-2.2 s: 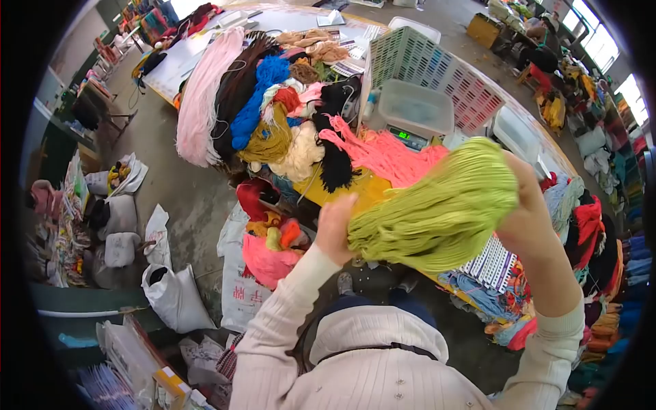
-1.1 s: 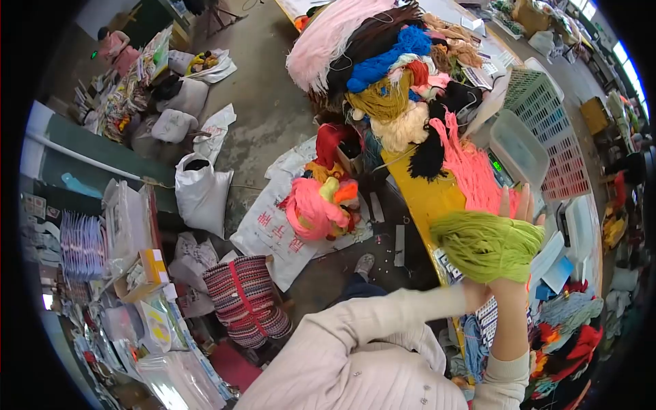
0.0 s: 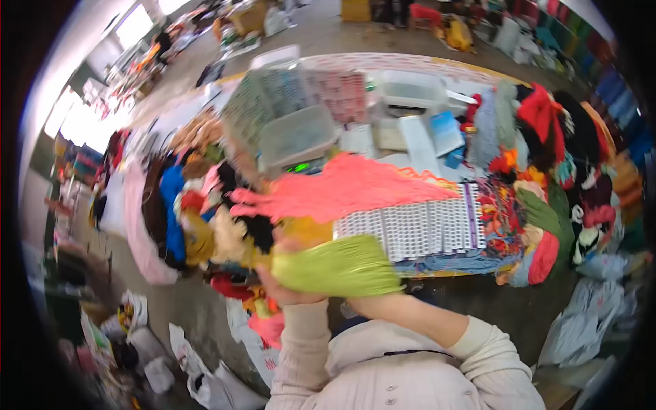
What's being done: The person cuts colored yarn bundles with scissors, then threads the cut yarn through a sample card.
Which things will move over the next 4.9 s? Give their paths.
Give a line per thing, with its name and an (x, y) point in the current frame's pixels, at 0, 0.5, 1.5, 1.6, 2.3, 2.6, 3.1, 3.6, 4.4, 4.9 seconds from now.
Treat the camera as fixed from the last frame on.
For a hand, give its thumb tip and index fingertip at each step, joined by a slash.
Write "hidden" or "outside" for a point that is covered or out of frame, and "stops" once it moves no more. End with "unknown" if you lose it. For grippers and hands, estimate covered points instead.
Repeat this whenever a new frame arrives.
lime green yarn skein: (336, 269) (415, 257) (354, 272) (363, 256) (372, 295) (376, 312) (345, 324) (356, 323) (326, 329) (352, 326)
orange-handled scissors: hidden (512, 202) (517, 216) (481, 244) (423, 309) (408, 322) (403, 324) (391, 329) (379, 338) (396, 336)
tangle of red yarn scraps: hidden hidden hidden (485, 223) (467, 237) stops
left hand: (263, 268)/(282, 233) (396, 205)/(381, 196) (287, 271)/(234, 242) (341, 240)/(281, 214) (349, 308)/(355, 283) (347, 322)/(362, 291) (331, 318)/(339, 296) (333, 325)/(346, 307) (307, 348)/(315, 340) (331, 330)/(339, 315)
right hand: (343, 284)/(337, 261) (521, 211)/(521, 213) (509, 217)/(489, 208) (489, 244)/(460, 249) (421, 315)/(409, 326) (407, 332)/(406, 339) (400, 332)/(406, 340) (385, 333)/(393, 346) (383, 344)/(368, 354) (384, 342)/(391, 350)

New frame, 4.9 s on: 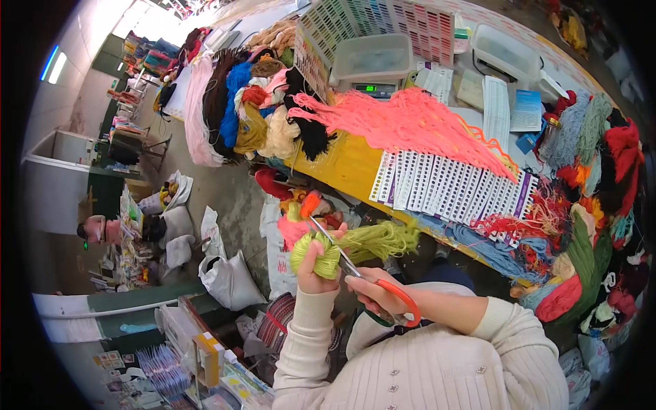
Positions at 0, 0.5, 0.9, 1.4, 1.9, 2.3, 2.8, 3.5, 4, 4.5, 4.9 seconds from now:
lime green yarn skein: (333, 249) (325, 261) (260, 285) (281, 277) (230, 311) (301, 272) (304, 270) (288, 295) (299, 290) (366, 282) (414, 284)
orange-handled scissors: (364, 279) (388, 262) (365, 294) (363, 305) (385, 246) (368, 288) (380, 287) (412, 205) (392, 260) (431, 275) (511, 279)
left hand: (311, 242)/(326, 232) (331, 286)/(336, 283) (224, 273)/(235, 251) (248, 269)/(262, 245) (127, 291)/(119, 276) (271, 259)/(290, 233) (272, 247)/(293, 216) (233, 266)/(258, 224) (244, 263)/(244, 260) (393, 269)/(393, 268) (414, 267)/(422, 265)
right hand: (350, 278)/(356, 292) (371, 291)/(371, 271) (369, 313)/(365, 291) (366, 325)/(355, 299) (381, 270)/(379, 249) (373, 305)/(373, 287) (383, 306)/(381, 283) (409, 235)/(406, 205) (392, 294)/(380, 267) (416, 294)/(414, 262) (481, 276)/(498, 254)

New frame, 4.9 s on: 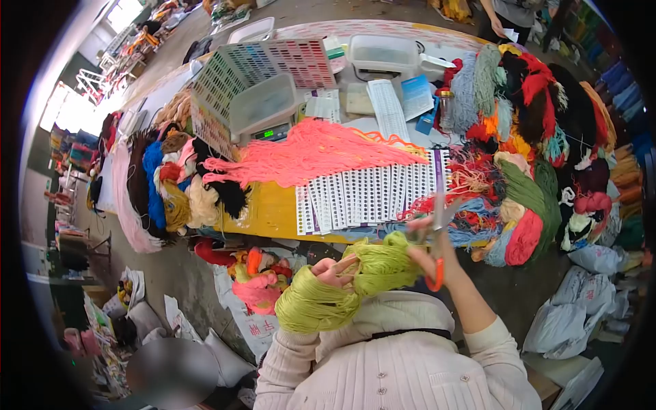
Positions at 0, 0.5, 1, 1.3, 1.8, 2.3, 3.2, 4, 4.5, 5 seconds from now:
lime green yarn skein: (343, 285) (356, 250) (411, 222) (417, 207) (396, 220) (359, 219) (232, 251) (184, 210) (158, 265) (174, 276)
orange-handled scissors: (436, 241) (436, 266) (477, 179) (485, 153) (484, 149) hidden hidden hidden hidden hidden
tangle of red yarn scraps: (430, 206) (430, 206) (430, 206) (430, 206) (430, 206) (501, 180) (496, 194) stops
left hand: (333, 269)/(340, 265) (358, 235)/(358, 237) (396, 210)/(402, 218) (364, 208)/(404, 208) (346, 222)/(370, 214) (337, 192)/(350, 179) (191, 228)/(236, 206) (171, 168)/(187, 165) (131, 242)/(152, 210) (144, 241)/(157, 225)
right hand: (409, 253)/(415, 227) (433, 276)/(422, 286) (472, 187)/(474, 188) (491, 162)/(492, 158) (457, 181)/(452, 173) (511, 195)/(511, 192) (253, 280)/(254, 267) (306, 309)/(308, 301) (168, 247)/(158, 240) (221, 196)/(224, 207)

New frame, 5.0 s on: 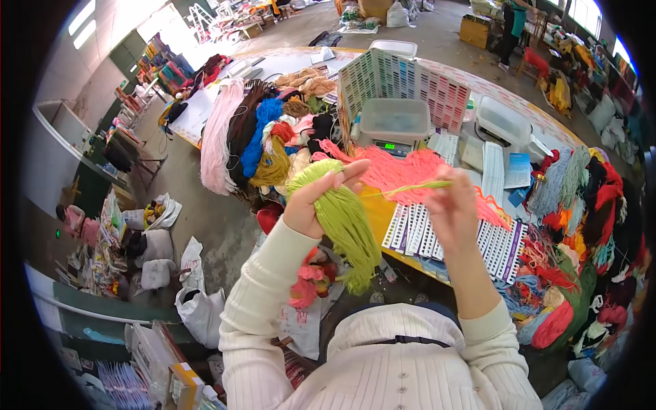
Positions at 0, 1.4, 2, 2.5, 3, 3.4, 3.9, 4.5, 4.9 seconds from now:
lime green yarn skein: (343, 220) (222, 130) (260, 123) (268, 128) (260, 134) (249, 153) (325, 229) (391, 216) (402, 223)
left hand: (331, 172)/(355, 165) (203, 62)/(178, 29) (153, 6)/(158, 13) outside (195, 31)/(205, 45) (184, 84)/(188, 84) (277, 208)/(308, 199) (322, 189)/(367, 174) (368, 191)/(379, 183)
right hand: (453, 175)/(452, 185) (359, 239)/(359, 228) (435, 167)/(436, 165) (417, 277)/(415, 273) (249, 304)/(243, 284) (271, 376)/(272, 368) (315, 264)/(316, 232) (381, 268)/(382, 270) (414, 254)/(408, 246)

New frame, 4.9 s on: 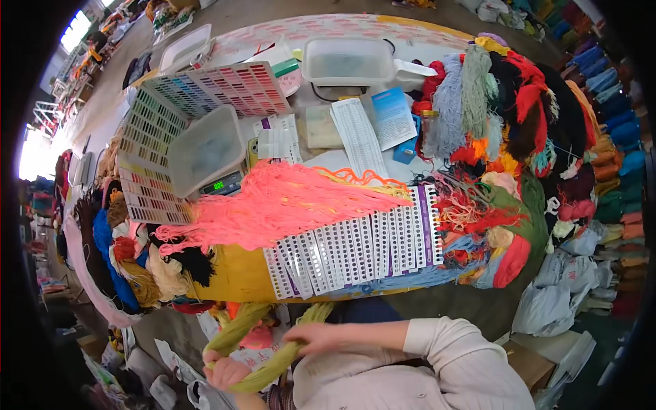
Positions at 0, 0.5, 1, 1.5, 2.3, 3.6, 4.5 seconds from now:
lime green yarn skein: (261, 348) (245, 337) (261, 347) (230, 351) (216, 358) (223, 358) (237, 351)
thin length of lime green yarn: hidden hidden hidden hidden hidden (243, 352) (259, 344)
left hand: (203, 367)/(203, 359) (218, 368)/(222, 369) (243, 359)/(249, 353) (236, 362)/(260, 338) (229, 360)/(243, 352) (233, 354)/(250, 342) (242, 349)/(260, 336)
right hand: (299, 351)/(289, 342) (313, 308)/(308, 303) (290, 336)/(290, 333) (256, 357)/(252, 355) (243, 367)/(237, 364) (242, 364)/(237, 362) (256, 359)/(249, 356)

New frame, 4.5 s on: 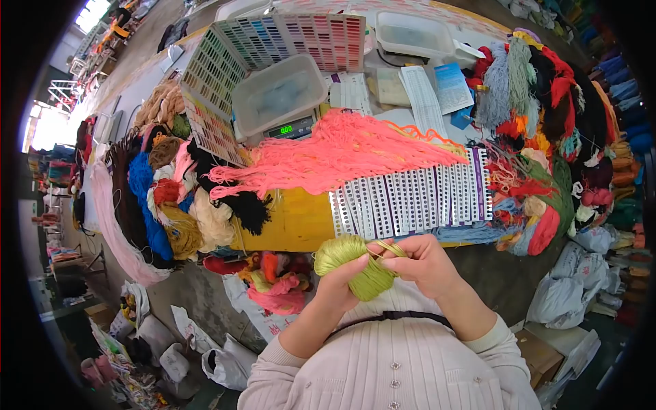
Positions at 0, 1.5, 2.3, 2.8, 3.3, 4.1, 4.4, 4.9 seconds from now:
lime green yarn skein: (354, 264) (308, 246) (290, 196) (301, 199) (285, 204) (310, 209) (311, 204) (255, 220)
thin length of lime green yarn: (390, 247) (426, 186) (392, 167) (394, 166) (392, 166) (385, 172) (380, 172) (283, 199)
left hand: (365, 257)/(383, 243) (248, 258)/(251, 255) (292, 165)/(294, 163) (328, 183)/(327, 187) (300, 191)/(301, 194) (332, 197)/(335, 201) (327, 199)/(332, 201) (225, 195)/(231, 196)
right hand: (388, 263)/(379, 262) (473, 153)/(476, 153) (347, 199)/(347, 194) (347, 199)/(348, 191) (341, 199)/(343, 191) (340, 205)/(339, 191) (342, 200)/(339, 192) (333, 201)/(335, 188)

